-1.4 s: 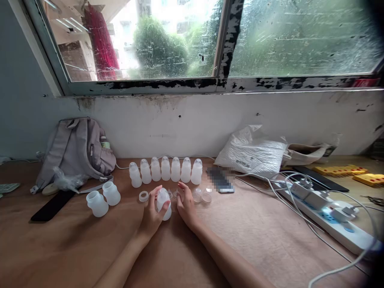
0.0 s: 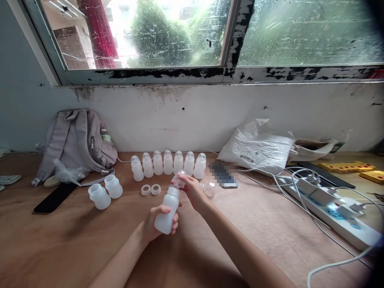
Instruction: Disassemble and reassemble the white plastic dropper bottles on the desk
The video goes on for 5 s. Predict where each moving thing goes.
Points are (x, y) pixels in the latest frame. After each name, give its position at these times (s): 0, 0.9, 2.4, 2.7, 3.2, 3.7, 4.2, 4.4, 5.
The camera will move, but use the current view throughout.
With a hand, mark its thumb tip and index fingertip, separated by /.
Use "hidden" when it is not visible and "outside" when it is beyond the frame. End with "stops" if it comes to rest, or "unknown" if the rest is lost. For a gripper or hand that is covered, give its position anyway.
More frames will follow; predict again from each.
white plastic bottle body: (167, 214) (164, 209) (170, 224) (171, 221) (163, 222) (126, 174) (126, 180) stops
clear dome cap: (178, 180) (192, 191) hidden hidden hidden (193, 190) stops
white screw ring: (173, 192) (165, 190) (177, 200) (178, 199) (177, 197) (177, 208) (174, 208) (173, 208) (165, 202)
clear silicone nipple: (176, 185) (165, 183) (179, 192) (179, 192) (178, 190) hidden hidden hidden (165, 199)
left hand: (171, 211)/(180, 208) (168, 200)/(173, 199) (169, 205)/(185, 209) (175, 206)/(180, 208) (170, 220)/(171, 208) (133, 173)/(127, 167) (129, 176)/(123, 170) (132, 171)/(129, 161) (153, 197)/(154, 186)
right hand: (180, 175)/(177, 179) (193, 194)/(190, 185) (179, 182)/(182, 189) (179, 184)/(180, 187) (180, 186)/(177, 181) (177, 197)/(171, 200) (174, 207)/(171, 201) (173, 207)/(172, 203) (170, 201)/(167, 202)

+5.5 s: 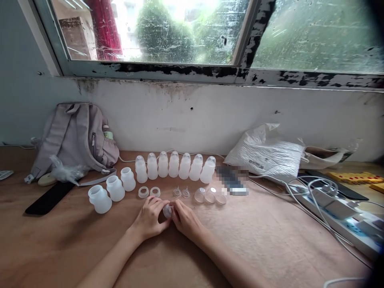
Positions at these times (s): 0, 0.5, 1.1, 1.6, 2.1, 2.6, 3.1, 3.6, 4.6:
white screw ring: (167, 211) (169, 211) (162, 194) stops
clear silicone nipple: (168, 209) (170, 210) (172, 192) (169, 192) (171, 191) stops
left hand: (168, 218)/(171, 205) (167, 217)/(172, 203) (162, 200)/(162, 187) (160, 199)/(158, 187) (157, 200)/(156, 187) (155, 201)/(157, 193) stops
right hand: (174, 209)/(170, 211) (177, 212)/(172, 210) (173, 190)/(171, 185) (170, 192)/(169, 190) (173, 192)/(172, 188) (164, 198)/(161, 192) (166, 195)/(162, 191) (177, 205)/(174, 200) (185, 204)/(185, 194)

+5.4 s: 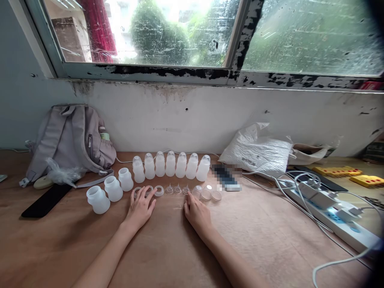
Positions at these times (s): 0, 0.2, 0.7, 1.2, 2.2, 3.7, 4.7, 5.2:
white plastic bottle body: (139, 171) (139, 171) (139, 171) (141, 173) (180, 231) (180, 238) (177, 252) (168, 233)
clear dome cap: (137, 159) (137, 159) (137, 159) (138, 161) (184, 200) (202, 205) stops
white screw ring: (137, 163) (137, 163) (137, 163) (149, 175) (181, 207) (185, 211) (185, 217) (175, 204)
clear silicone nipple: hidden hidden hidden hidden hidden (188, 203) (189, 208) (178, 196)
left hand: (153, 200)/(157, 190) (153, 200)/(157, 189) (150, 191)/(153, 179) (142, 164)/(141, 160) (189, 227)/(189, 219) (187, 236)/(193, 224) (175, 242)/(191, 245) (165, 219)/(184, 217)
right hand: (188, 202)/(188, 192) (188, 202)/(187, 192) (188, 202)/(187, 192) (190, 201)/(188, 195) (187, 197)/(178, 196) (199, 206)/(200, 198) (187, 223)/(177, 216) (185, 200)/(179, 200)

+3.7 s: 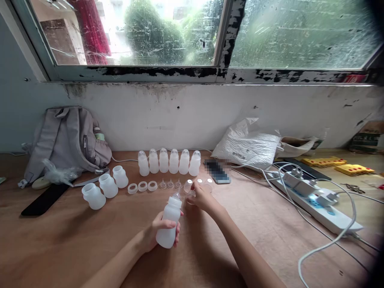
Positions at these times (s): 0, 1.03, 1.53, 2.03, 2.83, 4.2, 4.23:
white plastic bottle body: (169, 226) (164, 237) (157, 221) (162, 222) (155, 223) (131, 169) (131, 169)
white screw ring: (175, 203) (173, 207) (165, 196) (171, 198) (170, 202) (168, 207) (168, 207)
clear silicone nipple: (177, 195) (175, 198) (167, 189) (174, 191) (175, 197) (170, 202) (170, 202)
left hand: (175, 224)/(181, 214) (163, 229)/(177, 230) (155, 209)/(172, 207) (162, 200)/(177, 208) (159, 198)/(168, 221) (135, 169)/(132, 159) (135, 169)/(132, 160)
right hand: (190, 199)/(191, 191) (170, 210)/(164, 205) (173, 192)/(168, 192) unknown

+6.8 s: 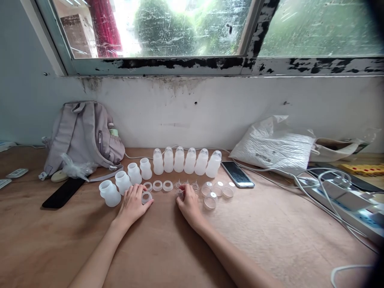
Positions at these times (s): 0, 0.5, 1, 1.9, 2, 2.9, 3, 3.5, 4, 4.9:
white plastic bottle body: (158, 163) (158, 163) (158, 163) (161, 193) (169, 206) (182, 229) (182, 224) (180, 221) (180, 222) (183, 230)
clear dome cap: (157, 151) (157, 151) (157, 151) (178, 188) (186, 200) (231, 191) (231, 190) (225, 200) stops
white screw ring: (157, 155) (157, 155) (157, 155) (173, 186) (181, 200) (194, 220) (193, 215) (190, 212) (191, 213) (197, 221)
clear silicone nipple: hidden hidden hidden hidden hidden (201, 216) (200, 211) (196, 208) (196, 209) (203, 218)
left hand: (151, 200)/(148, 193) (152, 197)/(147, 189) (155, 197)/(153, 187) (163, 205)/(152, 186) (170, 215)/(165, 195) (185, 241)/(189, 223) (184, 236)/(186, 218) (180, 230)/(182, 212) (180, 230)/(182, 213) (184, 243)/(191, 226)
right hand: (181, 197)/(179, 191) (182, 197)/(180, 190) (177, 195)/(173, 187) (166, 189)/(169, 176) (177, 205)/(181, 194) (236, 185)/(232, 193) (230, 182)/(230, 187) (219, 192)/(227, 193) (224, 186)/(226, 191) (189, 217)/(198, 223)

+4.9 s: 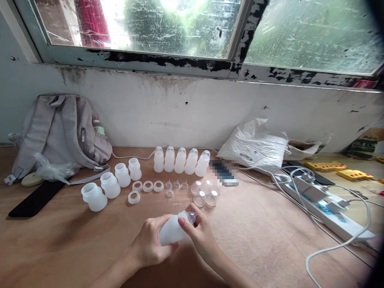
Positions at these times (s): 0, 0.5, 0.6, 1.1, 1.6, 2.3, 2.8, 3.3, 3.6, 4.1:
white plastic bottle body: (173, 230) (159, 234) (159, 236) (166, 240) (167, 238) (160, 203) (147, 177) (147, 164) stops
white screw ring: (187, 220) (175, 210) (176, 213) (183, 218) (185, 214) (181, 215) (181, 221) stops
clear silicone nipple: (193, 218) (181, 205) (182, 207) (189, 214) (191, 209) (184, 212) (184, 217) stops
left hand: (174, 244)/(181, 226) (159, 233)/(177, 240) (158, 234)/(177, 239) (169, 238)/(183, 238) (167, 216)/(184, 234) (164, 211)/(154, 188) (153, 170)/(149, 163) (152, 159)/(148, 154) stops
right hand: (180, 218)/(188, 223) (184, 216)/(181, 201) (188, 208)/(185, 201) (192, 205)/(194, 212) (196, 202)/(192, 201) (186, 210)/(183, 210) (185, 215)/(181, 218) (180, 221)/(179, 216) (181, 219)/(181, 217) (181, 218)/(183, 219)

